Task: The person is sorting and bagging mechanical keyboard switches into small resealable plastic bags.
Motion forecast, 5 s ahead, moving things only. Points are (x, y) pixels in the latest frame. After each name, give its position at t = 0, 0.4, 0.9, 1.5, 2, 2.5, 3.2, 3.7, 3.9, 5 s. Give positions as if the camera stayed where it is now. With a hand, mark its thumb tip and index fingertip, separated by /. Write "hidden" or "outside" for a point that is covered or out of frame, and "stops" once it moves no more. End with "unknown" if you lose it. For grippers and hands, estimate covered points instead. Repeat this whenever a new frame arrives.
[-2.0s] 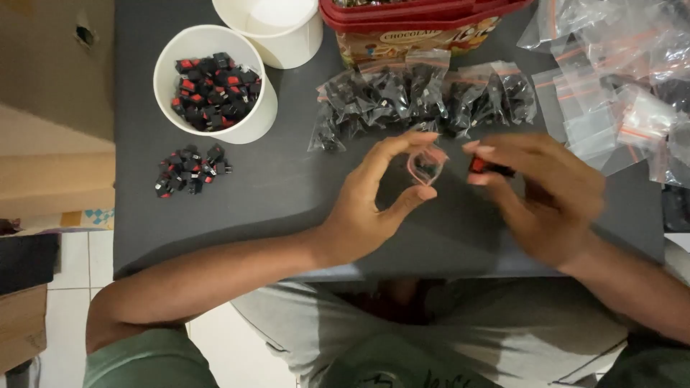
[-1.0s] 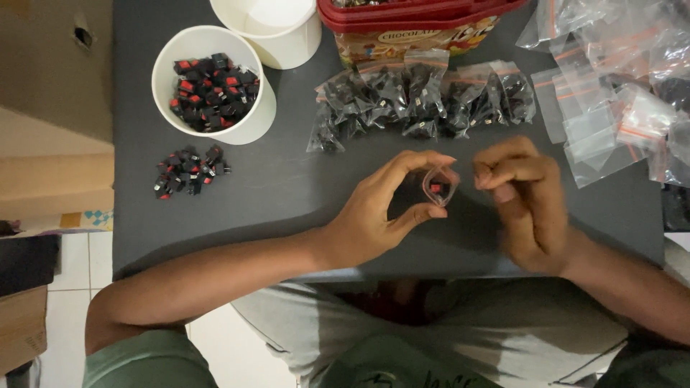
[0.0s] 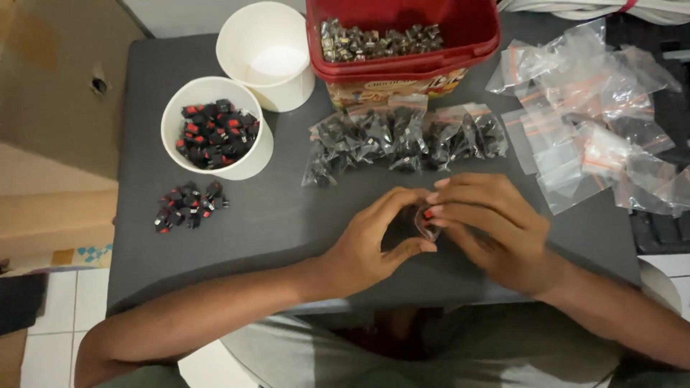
small clear zip bag of switches: (425, 220) (418, 216) (415, 206) (426, 195) (423, 199) (419, 203) (417, 214) (424, 214) (423, 204) (427, 208)
left hand: (433, 247)/(436, 198) (428, 234)/(441, 191) (424, 226)/(431, 178) (418, 213)/(429, 180) (418, 219)/(430, 182) (415, 217)/(430, 184) (415, 218)/(428, 199) (415, 216)/(423, 203) (410, 208)/(414, 198) (411, 207)/(420, 203)
right hand: (437, 227)/(434, 213) (429, 233)/(426, 214) (428, 214)/(427, 212) (443, 211)/(450, 190) (441, 212)/(443, 189) (428, 209)/(435, 189) (423, 227)/(421, 203) (438, 210)/(439, 203) (439, 209)/(441, 190) (440, 205)/(442, 197)

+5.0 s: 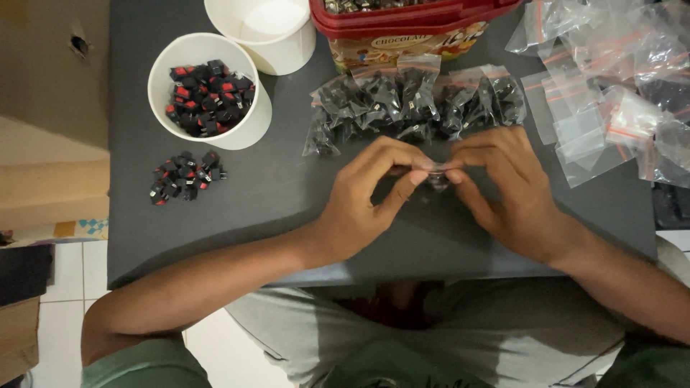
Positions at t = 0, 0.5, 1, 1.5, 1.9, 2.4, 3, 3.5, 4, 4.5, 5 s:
small clear zip bag of switches: (436, 177) (427, 184) (425, 172) (430, 180) (424, 190) (430, 189) (431, 176) (438, 190) (436, 193) (438, 195) (441, 199)
left hand: (419, 175)/(428, 171) (418, 174)/(426, 170) (412, 168)/(417, 160) (420, 180)/(425, 177) (421, 188)/(423, 186) (413, 184)/(417, 189) (414, 174)/(418, 170) (427, 195)/(424, 196) (435, 201)/(450, 182) (438, 205)/(448, 193) (443, 219)/(451, 198)
right hand: (450, 174)/(452, 165) (442, 174)/(445, 170) (437, 171)/(447, 167) (440, 174)/(445, 177) (435, 184)/(443, 179) (448, 177)/(444, 173) (443, 182)/(446, 170) (448, 178)/(452, 181) (443, 189)/(442, 176) (442, 188)/(438, 176) (441, 181)/(437, 182)

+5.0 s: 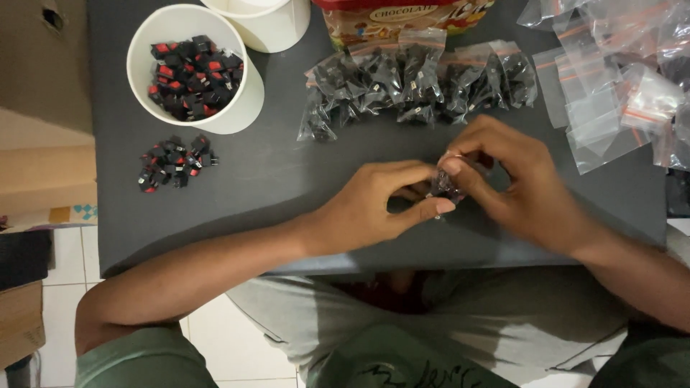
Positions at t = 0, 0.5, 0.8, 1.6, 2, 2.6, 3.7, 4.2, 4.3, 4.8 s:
small clear zip bag of switches: (445, 186) (437, 159) (445, 164) (432, 192) (431, 206) (432, 188) (526, 126) (525, 125) (524, 124) (515, 125)
left hand: (447, 208)/(455, 185) (429, 181)/(440, 145) (439, 186)/(415, 163) (439, 187)/(415, 176) (433, 179)/(413, 180) (429, 158)/(413, 171) (543, 180)/(568, 118) (525, 148)/(546, 111) (522, 152)/(540, 112) (504, 154)/(533, 111)
right hand: (446, 167)/(441, 168) (439, 193)/(428, 141) (445, 197)/(426, 160) (442, 206)/(411, 176) (438, 215)/(407, 194) (440, 202)/(434, 168) (548, 134)/(557, 113) (543, 134)/(555, 106) (540, 138)/(553, 106) (534, 137)/(541, 115)

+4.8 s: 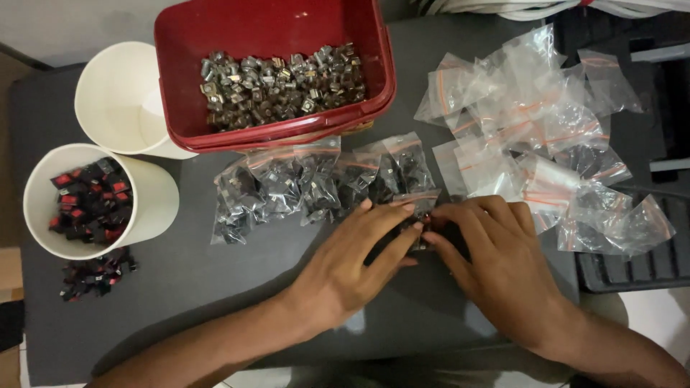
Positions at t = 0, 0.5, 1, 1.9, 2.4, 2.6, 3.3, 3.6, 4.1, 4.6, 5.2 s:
small bunch of black and red switches: hidden hidden hidden hidden hidden hidden (82, 311) (86, 312) (95, 304) (108, 315) (244, 303)
left hand: (402, 256)/(418, 222) (425, 268)/(420, 229) (421, 255)/(419, 222) outside/(254, 332) outside (35, 367)/(19, 348) (56, 330)/(59, 318) (65, 326)/(67, 316) (102, 317)/(75, 309) (105, 322)/(90, 326) (231, 312)/(231, 307)
right hand: (431, 238)/(435, 216) (435, 238)/(432, 211) (427, 241)/(425, 208) outside/(261, 330) (40, 387)/(24, 360) (105, 324)/(75, 310) (123, 316)/(84, 315) (123, 314)/(81, 319) (114, 305)/(85, 304) (113, 325)/(95, 318) (249, 315)/(244, 306)

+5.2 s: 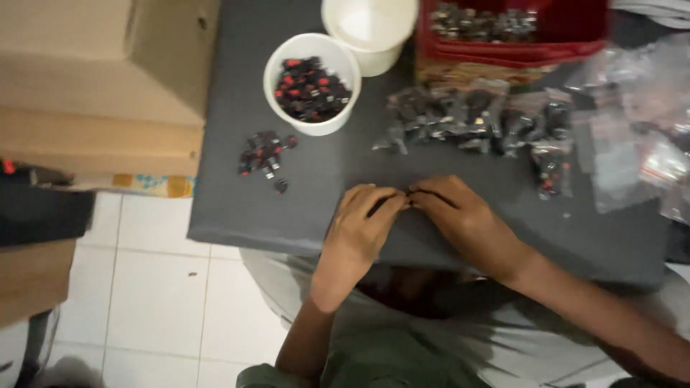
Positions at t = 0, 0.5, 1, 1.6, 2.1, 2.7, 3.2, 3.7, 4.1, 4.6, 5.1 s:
small bunch of black and red switches: (409, 198) (464, 201) (469, 200) (470, 201) (472, 197) (455, 201) (455, 201) (455, 201) (455, 201) (455, 201) hidden
small bunch of black and red switches: hidden hidden hidden hidden hidden hidden hidden (269, 189) (269, 188) (365, 183) (482, 195)
left hand: (397, 203)/(405, 196) (455, 209)/(466, 199) (457, 211)/(476, 195) (464, 206)/(473, 187) (465, 205)/(475, 188) (448, 201)/(453, 179) (292, 200)/(278, 186) (258, 197)/(251, 172) (266, 191)/(259, 177) (356, 191)/(360, 173) (476, 200)/(485, 188)
right hand: (417, 206)/(411, 199) (468, 202)/(469, 194) (473, 205)/(472, 199) (514, 200)/(502, 195) (486, 201)/(481, 197) (460, 203)/(464, 186) (321, 190)/(322, 174) (270, 196)/(271, 177) (271, 194)/(270, 180) (376, 194)/(368, 177) (495, 200)/(494, 191)

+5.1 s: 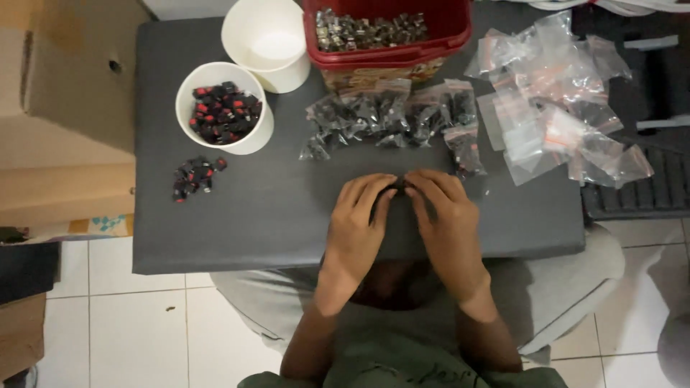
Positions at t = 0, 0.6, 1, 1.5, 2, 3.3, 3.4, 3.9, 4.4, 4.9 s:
small bunch of black and red switches: (399, 185) (396, 189) (393, 192) (390, 191) (376, 199) (376, 199) (376, 199) hidden hidden hidden
small bunch of black and red switches: hidden hidden hidden hidden hidden (196, 203) (216, 206) (332, 200) (401, 188) (394, 190)
left hand: (391, 191)/(395, 179) (393, 197)/(396, 177) (391, 197)/(394, 178) (394, 199)/(391, 177) (248, 215)/(230, 201) (187, 213)/(180, 202) (209, 218)/(204, 207) (329, 211)/(323, 188) (390, 199)/(386, 175) (394, 201)/(384, 173)
right hand: (410, 189)/(407, 180) (406, 189)/(402, 177) (403, 195)/(399, 183) (401, 190)/(398, 181) (239, 206)/(232, 195) (231, 215)/(219, 199) (241, 214)/(229, 198) (344, 202)/(334, 188) (417, 188)/(411, 184) (413, 197)/(409, 178)

